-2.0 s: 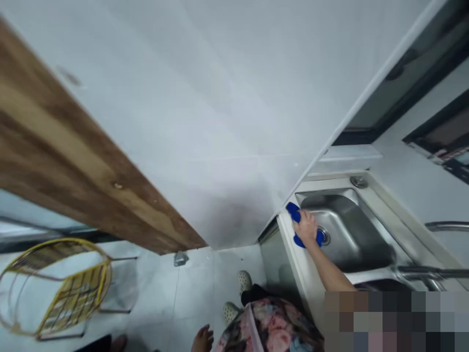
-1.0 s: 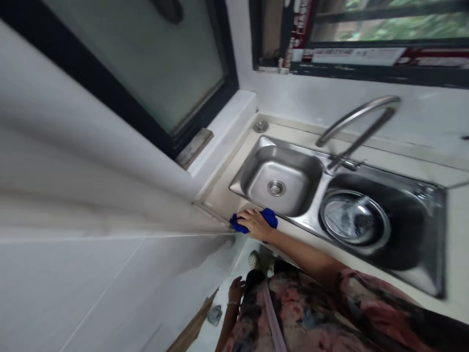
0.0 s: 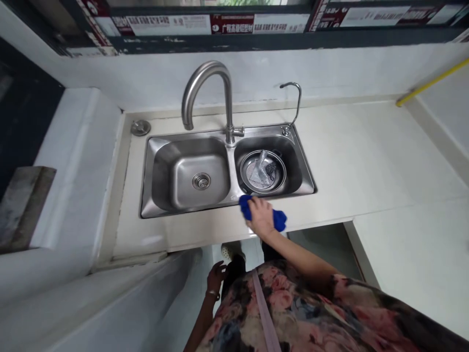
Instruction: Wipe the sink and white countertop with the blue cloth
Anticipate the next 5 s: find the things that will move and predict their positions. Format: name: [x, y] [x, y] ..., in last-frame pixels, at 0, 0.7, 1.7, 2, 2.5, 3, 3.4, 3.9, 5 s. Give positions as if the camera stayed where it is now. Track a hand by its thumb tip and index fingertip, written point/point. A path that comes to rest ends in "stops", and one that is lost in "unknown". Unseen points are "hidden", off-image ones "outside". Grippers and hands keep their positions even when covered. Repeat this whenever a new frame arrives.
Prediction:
blue cloth: [262, 213] [322, 199] [323, 201] [319, 209] [317, 176] [308, 138] [305, 121] [304, 148] [299, 151]
right hand: [247, 218]/[248, 203] [312, 203]/[306, 190] [309, 200]/[310, 188] [314, 210]/[314, 202] [304, 171]/[305, 162] [296, 129]/[297, 124] [296, 111]/[299, 107] [293, 145]/[290, 135] [288, 153]/[284, 145]

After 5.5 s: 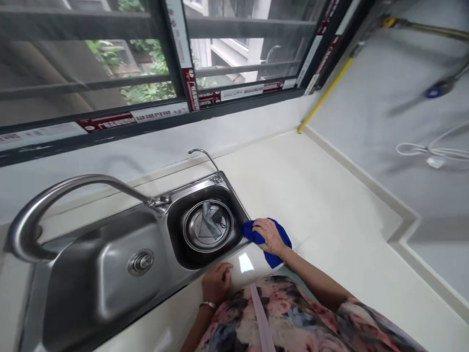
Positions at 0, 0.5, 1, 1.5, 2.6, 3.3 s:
blue cloth: [268, 240] [306, 224] [268, 199] [269, 240] [356, 217] [274, 206]
left hand: [225, 271]/[232, 267] [225, 269]/[231, 267] [223, 271]/[230, 268] [223, 265]/[228, 261] [256, 193]/[247, 183] [253, 195]/[245, 186]
right hand: [257, 241]/[252, 230] [296, 217]/[299, 207] [257, 198]/[260, 184] [261, 242]/[255, 224] [353, 206]/[365, 208] [264, 203]/[267, 189]

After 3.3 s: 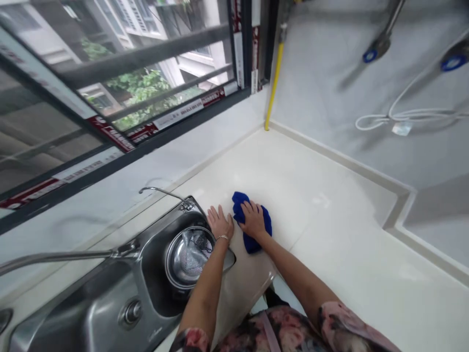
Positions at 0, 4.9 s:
blue cloth: [251, 221] [226, 177]
right hand: [240, 221]/[241, 204] [217, 178]/[215, 169]

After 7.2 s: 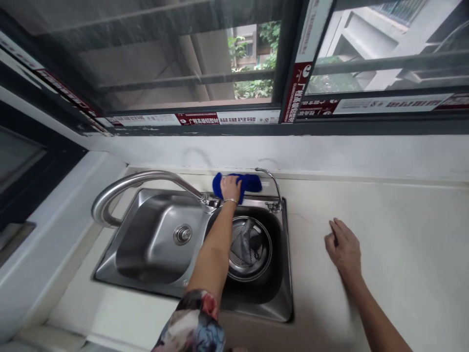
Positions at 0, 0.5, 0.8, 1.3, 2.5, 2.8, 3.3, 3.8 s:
blue cloth: [236, 185] [225, 186] [244, 188] [256, 188] [255, 189] [259, 189] [225, 187] [231, 188]
left hand: [238, 181]/[237, 178] [228, 179]/[224, 178] [251, 180]/[248, 180] [265, 181]/[263, 179] [260, 179]/[261, 178] [267, 181]/[265, 180] [226, 179]/[223, 175] [235, 180]/[234, 178]

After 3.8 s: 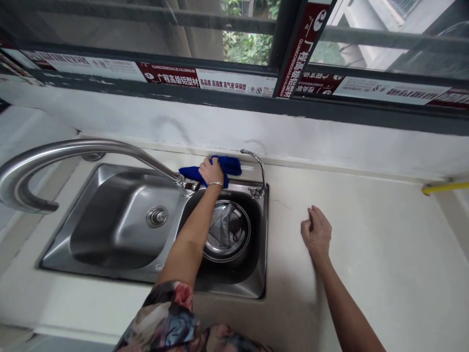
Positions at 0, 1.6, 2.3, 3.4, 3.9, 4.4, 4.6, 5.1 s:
blue cloth: [212, 170] [237, 184] [250, 190] [261, 206] [265, 203] [268, 201] [268, 214] [273, 216]
left hand: [217, 162]/[216, 160] [239, 189]/[245, 177] [252, 199]/[244, 188] [263, 218]/[264, 205] unknown

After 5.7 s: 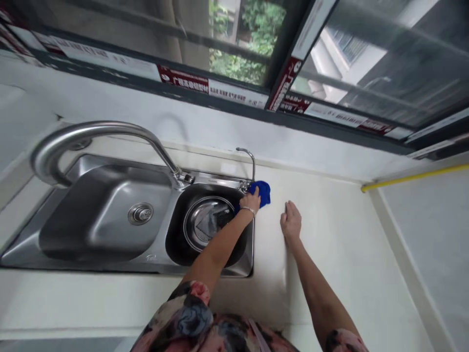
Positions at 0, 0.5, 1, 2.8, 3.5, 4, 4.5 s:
blue cloth: [257, 195] [262, 237] [262, 242] [256, 253] [256, 209] [237, 207] [248, 216]
left hand: [260, 197]/[258, 188] [260, 243]/[262, 229] [258, 242]/[262, 232] [256, 258]/[256, 241] [254, 209]/[247, 200] [244, 202]/[238, 199] [249, 222]/[245, 213]
right hand: [286, 213]/[285, 202] [279, 275]/[281, 259] [283, 314]/[276, 302] [283, 314]/[276, 301] [283, 316]/[277, 304] [282, 319]/[277, 307] [281, 314]/[275, 303]

